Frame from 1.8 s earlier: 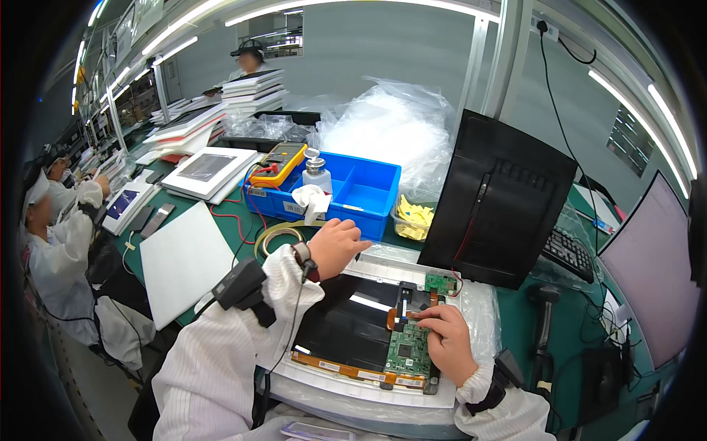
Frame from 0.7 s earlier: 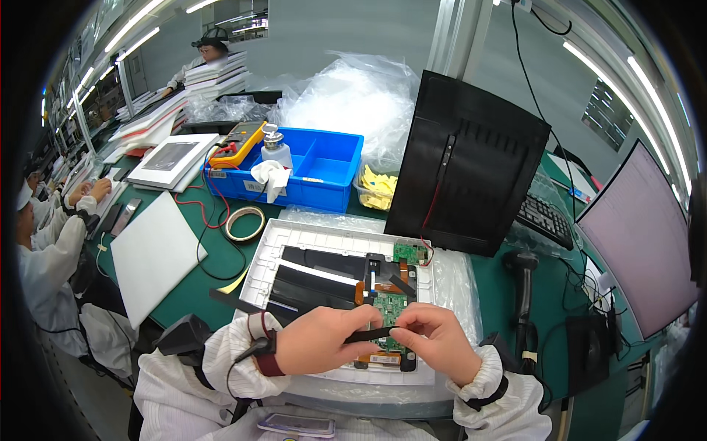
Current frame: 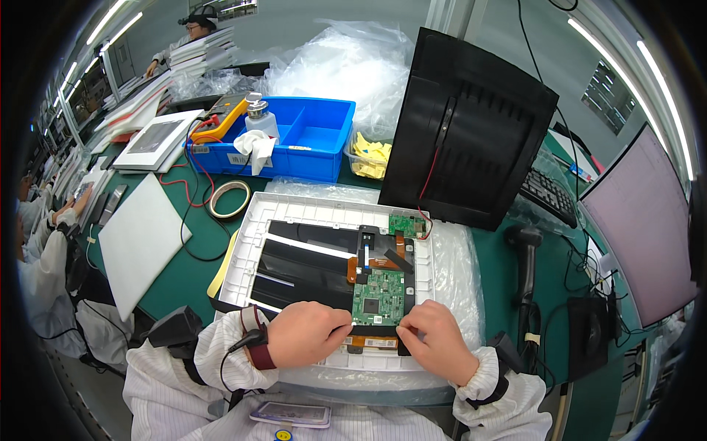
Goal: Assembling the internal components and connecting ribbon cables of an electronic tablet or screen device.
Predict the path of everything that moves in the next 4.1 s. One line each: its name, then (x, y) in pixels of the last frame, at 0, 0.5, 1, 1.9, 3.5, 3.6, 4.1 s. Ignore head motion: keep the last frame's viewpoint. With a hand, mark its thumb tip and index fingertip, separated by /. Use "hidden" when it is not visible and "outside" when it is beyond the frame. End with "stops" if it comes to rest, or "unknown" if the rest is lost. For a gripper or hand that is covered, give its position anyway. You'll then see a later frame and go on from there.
left hand: (345, 331)/(338, 330) (346, 329)/(337, 331) (345, 329)/(337, 331) (364, 339)/(359, 342) (378, 331)/(377, 326) stops
right hand: (401, 330)/(406, 333) (401, 330)/(407, 333) (402, 331)/(406, 333) (381, 340)/(376, 340) (386, 332)/(390, 324) stops

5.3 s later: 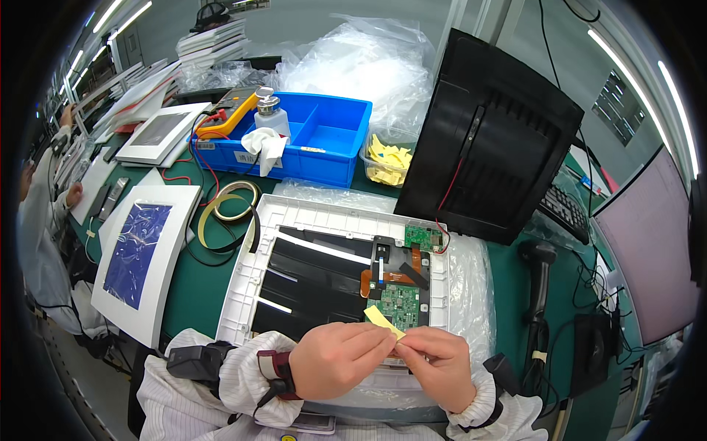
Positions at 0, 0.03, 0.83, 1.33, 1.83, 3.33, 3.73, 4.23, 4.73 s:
short black tape strip: (387, 326) (387, 326) (395, 335) (395, 336) (395, 335) (397, 336) (397, 334) (397, 336) (442, 314)
yellow tape backing paper: (382, 322) (382, 322) (393, 329) (393, 330) (393, 329) (396, 330) (395, 327) (393, 330) (389, 288)
left hand: (375, 354)/(389, 339) (374, 354)/(390, 338) (382, 347)/(394, 339) (382, 346)/(396, 339) (383, 348)/(395, 338) (387, 348)/(394, 336) (385, 348)/(391, 337) (384, 349)/(391, 338) (360, 275)/(367, 277)
right hand: (397, 350)/(397, 344) (397, 350)/(397, 344) (397, 349)/(399, 343) (397, 348)/(399, 342) (396, 349)/(399, 343) (396, 348)/(398, 342) (398, 347)/(399, 340) (397, 351)/(397, 344) (460, 333)/(461, 334)

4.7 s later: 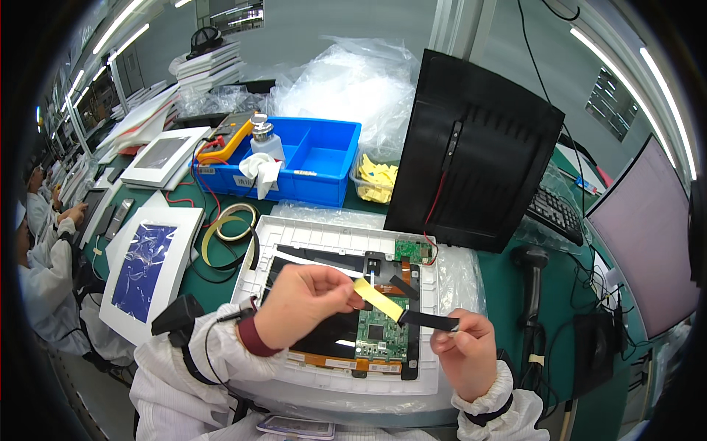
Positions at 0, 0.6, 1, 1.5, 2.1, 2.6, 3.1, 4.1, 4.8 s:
short black tape strip: (429, 321) (471, 303) (433, 321) (400, 336) (383, 362) stops
yellow tape backing paper: (378, 299) (369, 167) hidden hidden hidden hidden hidden hidden hidden
left hand: (349, 287)/(356, 289) (364, 154)/(364, 152) (403, 299)/(403, 296) (362, 353)/(378, 339) (345, 379)/(367, 361) (343, 346)/(361, 323) (358, 347)/(357, 340) (355, 358)/(349, 357) (356, 360)/(350, 359)
right hand: (448, 339)/(448, 339) (477, 311)/(479, 307) (425, 333)/(431, 327) (433, 344)/(439, 330) (408, 353)/(401, 344) (411, 368)/(417, 362) (413, 374)/(419, 368) (403, 361)/(412, 361) (403, 364)/(412, 365)

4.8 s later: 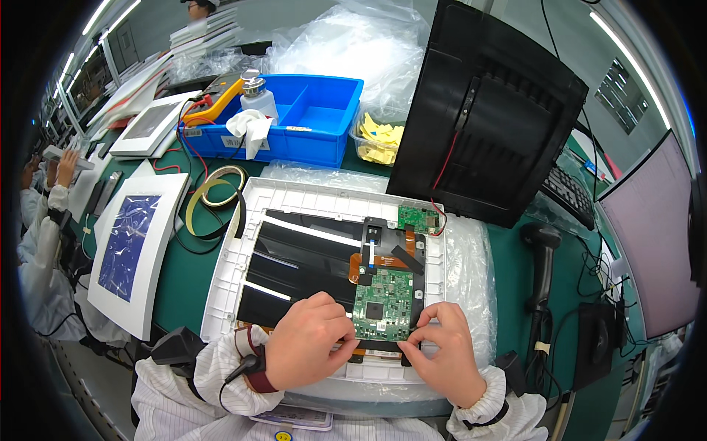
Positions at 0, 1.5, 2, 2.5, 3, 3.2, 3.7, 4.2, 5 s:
left hand: (352, 342)/(344, 340) (337, 364)/(342, 351) (373, 386)/(379, 346) (367, 382)/(370, 340) (358, 382)/(355, 340) (365, 385)/(373, 347) (358, 384)/(359, 348) (367, 388)/(374, 353) (372, 375)/(377, 346)

